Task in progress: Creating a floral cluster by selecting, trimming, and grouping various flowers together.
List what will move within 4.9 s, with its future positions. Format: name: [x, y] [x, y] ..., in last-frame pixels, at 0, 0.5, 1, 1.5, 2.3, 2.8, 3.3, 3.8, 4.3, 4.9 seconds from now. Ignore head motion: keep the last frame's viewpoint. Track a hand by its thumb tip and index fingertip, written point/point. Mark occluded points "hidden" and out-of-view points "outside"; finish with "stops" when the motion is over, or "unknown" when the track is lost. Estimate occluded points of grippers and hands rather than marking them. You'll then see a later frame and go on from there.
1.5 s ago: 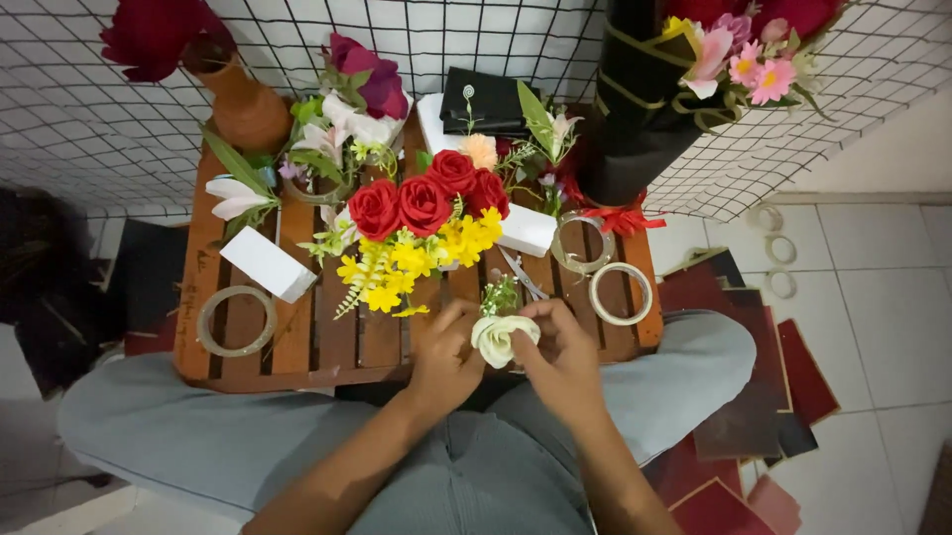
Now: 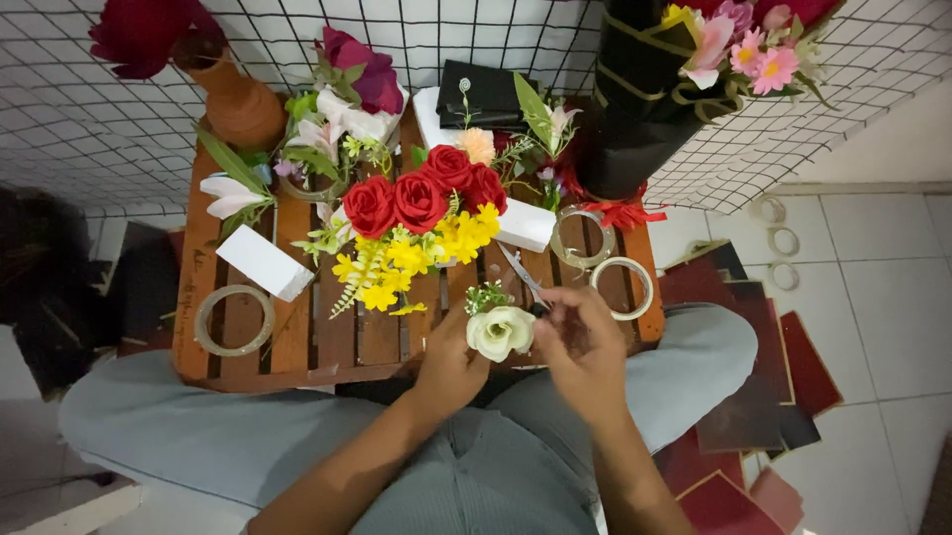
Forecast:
left hand: [501, 324]/[505, 302] [499, 323]/[504, 313] [492, 321]/[499, 323] [485, 318]/[497, 321] [490, 321]/[501, 312] [486, 322]/[499, 311] [482, 320]/[497, 316] [492, 322]/[508, 302] [481, 324]/[499, 318] [483, 322]/[489, 323]
right hand: [537, 317]/[541, 295] [521, 326]/[513, 308] [515, 342]/[495, 335] [525, 336]/[523, 341] [512, 319]/[511, 317] [506, 330]/[496, 317] [510, 332]/[505, 334] [515, 329]/[491, 321] [518, 328]/[499, 330] [501, 324]/[514, 309]

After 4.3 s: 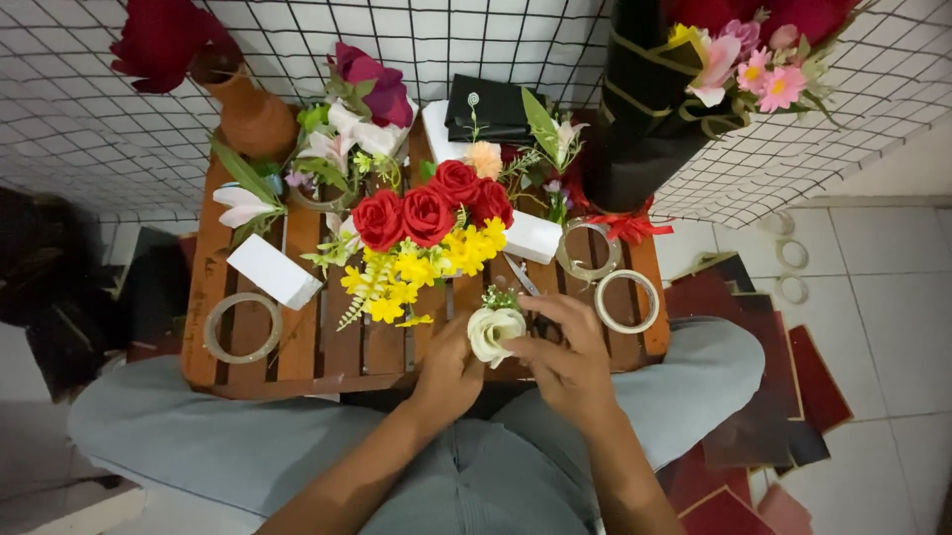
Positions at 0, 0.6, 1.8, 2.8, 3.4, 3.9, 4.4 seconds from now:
white rose with green sprig: [495, 328] [498, 337] [492, 333] [494, 356] [496, 366] [498, 373] [499, 349]
left hand: [485, 336]/[503, 331] [487, 334]/[493, 335] [484, 332]/[492, 329] [491, 346]/[504, 335] [494, 352]/[499, 364] [500, 364]/[498, 383] [498, 355]/[510, 360]
right hand: [522, 341]/[503, 343] [505, 337]/[518, 321] [521, 332]/[524, 333] [501, 346]/[487, 345] [504, 350]/[489, 357] [500, 364]/[487, 360] [525, 345]/[508, 349]

